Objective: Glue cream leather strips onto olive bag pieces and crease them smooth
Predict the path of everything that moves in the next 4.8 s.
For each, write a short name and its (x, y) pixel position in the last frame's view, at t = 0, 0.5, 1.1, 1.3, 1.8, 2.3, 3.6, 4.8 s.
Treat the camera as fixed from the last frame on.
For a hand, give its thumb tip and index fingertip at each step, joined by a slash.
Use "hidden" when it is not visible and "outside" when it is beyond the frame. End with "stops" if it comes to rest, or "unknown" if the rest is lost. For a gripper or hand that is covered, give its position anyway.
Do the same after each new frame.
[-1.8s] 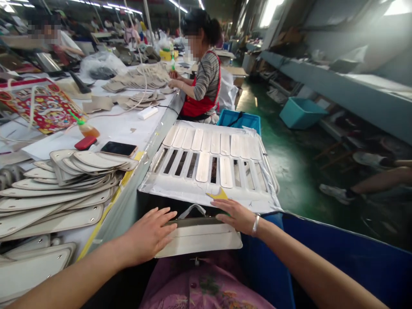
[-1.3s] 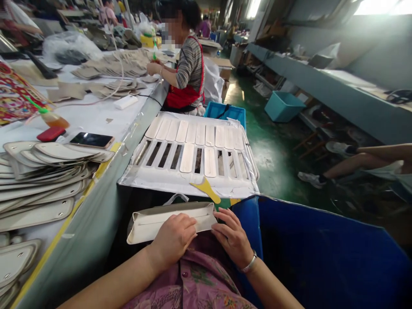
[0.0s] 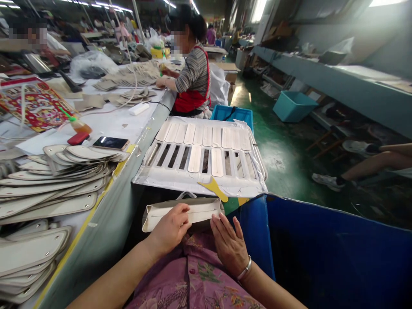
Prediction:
left hand: (188, 222)/(187, 229) (189, 223)/(190, 227) (162, 227)/(165, 231) (160, 225)/(164, 228) (149, 228)/(150, 222) (144, 228)/(146, 231) (161, 229)/(163, 217) (172, 231)/(176, 207)
right hand: (219, 236)/(209, 222) (204, 238)/(193, 227) (191, 237)/(183, 226) (185, 236)/(176, 227) (177, 238)/(168, 228) (168, 240)/(157, 229) (179, 229)/(173, 220) (213, 219)/(210, 206)

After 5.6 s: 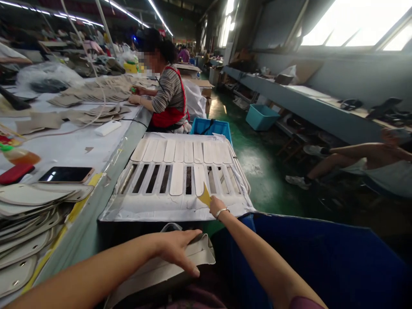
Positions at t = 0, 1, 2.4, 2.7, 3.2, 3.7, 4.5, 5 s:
olive bag piece with cream strip: (164, 271) (167, 260) (165, 266) (165, 266) (164, 261) (164, 262) (165, 252) (165, 266)
yellow forked creasing tool: (206, 197) (212, 232) (213, 235) (214, 236) (213, 240) (217, 235) (245, 285) (237, 276)
left hand: (195, 279)/(201, 230) (195, 211)/(209, 235) (196, 228)/(202, 241) (196, 233)/(203, 243) (200, 229)/(205, 245) (200, 225)/(206, 238) (211, 276)/(210, 228) (206, 263)/(215, 226)
right hand: (207, 204)/(209, 201) (208, 225)/(213, 228) (196, 224)/(203, 230) (198, 227)/(204, 233) (198, 229)/(204, 236) (210, 216)/(213, 226) (235, 266)/(230, 268) (225, 276)/(227, 265)

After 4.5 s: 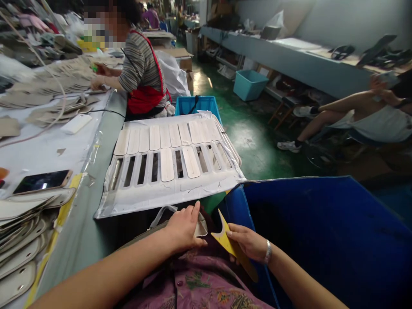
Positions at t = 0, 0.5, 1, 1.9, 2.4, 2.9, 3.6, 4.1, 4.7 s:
olive bag piece with cream strip: (158, 233) (159, 245) (158, 244) (159, 249) (158, 246) (159, 246) (156, 245) (155, 247) (148, 249)
yellow forked creasing tool: (233, 245) (223, 239) (226, 228) (231, 233) (233, 236) (226, 242) (220, 234) (216, 237) (208, 238)
left hand: (205, 244)/(200, 204) (199, 234)/(203, 201) (197, 235)/(202, 202) (206, 232)/(198, 206) (203, 233)/(207, 211) (200, 233)/(205, 209) (191, 228)/(202, 204) (188, 229)/(203, 209) (183, 244)/(194, 211)
right hand: (225, 231)/(222, 234) (216, 242)/(218, 232) (221, 224)/(216, 222) unknown

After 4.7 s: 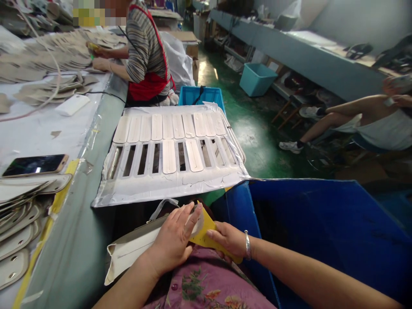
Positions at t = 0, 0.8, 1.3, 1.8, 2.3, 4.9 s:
yellow forked creasing tool: (212, 235) (232, 203) (221, 193) (203, 190) (158, 218) (105, 232)
left hand: (187, 240)/(201, 207) (199, 246)/(196, 213) (200, 244)/(196, 211) (198, 241)/(193, 211) (74, 263)/(112, 239) unknown
right hand: (205, 231)/(208, 238) (223, 198)/(218, 201) (211, 190)/(208, 193) (191, 194)/(190, 196) (154, 218)/(155, 216) (79, 270)/(100, 247)

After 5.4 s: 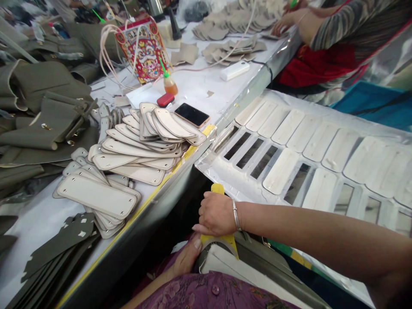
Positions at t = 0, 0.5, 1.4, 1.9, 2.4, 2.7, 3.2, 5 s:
olive bag piece with cream strip: (252, 275) (262, 283) (224, 294) (218, 288) (231, 287) (235, 302) outside outside
yellow forked creasing tool: (219, 225) (228, 242) (213, 269) (210, 216) (251, 300) outside outside (197, 288)
left hand: (202, 237)/(211, 227) (206, 240)/(216, 228) (202, 248)/(216, 241) (201, 247)/(215, 242) (206, 245)/(218, 240) (197, 252)/(211, 232) (184, 242)/(211, 239) (202, 248)/(219, 238)
right hand: (193, 230)/(207, 223) (203, 229)/(217, 230) (215, 223)/(210, 265) (210, 190)/(208, 215) (254, 286)/(246, 284) outside outside/(190, 307) (192, 287)/(183, 297)

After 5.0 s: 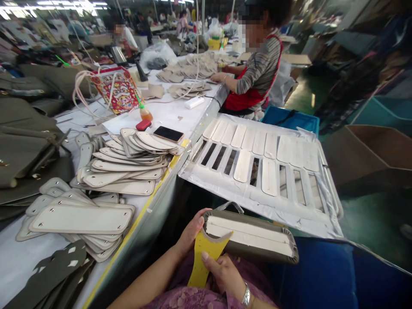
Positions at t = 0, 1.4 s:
olive bag piece with cream strip: (250, 238) (240, 245)
yellow forked creasing tool: (205, 256) (251, 260)
left hand: (203, 217)/(212, 210) (191, 224)/(200, 213)
right hand: (202, 252)/(196, 272) (245, 254)/(235, 250)

